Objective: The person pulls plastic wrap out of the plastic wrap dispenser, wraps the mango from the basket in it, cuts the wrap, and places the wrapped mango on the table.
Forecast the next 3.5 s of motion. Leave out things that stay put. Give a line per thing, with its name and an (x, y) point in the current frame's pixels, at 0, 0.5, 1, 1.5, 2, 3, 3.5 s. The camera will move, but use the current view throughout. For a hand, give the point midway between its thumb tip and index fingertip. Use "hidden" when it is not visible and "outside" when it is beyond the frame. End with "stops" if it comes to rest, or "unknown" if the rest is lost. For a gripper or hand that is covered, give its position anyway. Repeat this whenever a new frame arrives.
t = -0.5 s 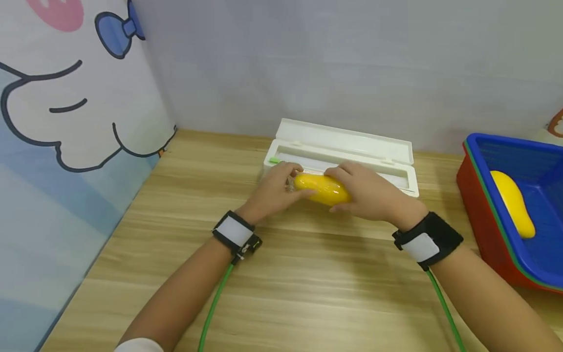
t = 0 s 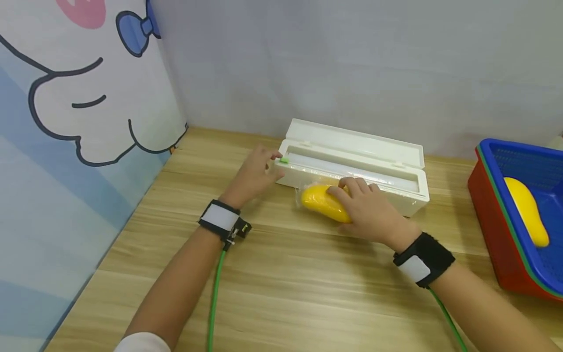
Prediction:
right hand: (326, 210) (316, 202) (291, 167) (281, 162) (282, 165) (296, 168) (313, 172)

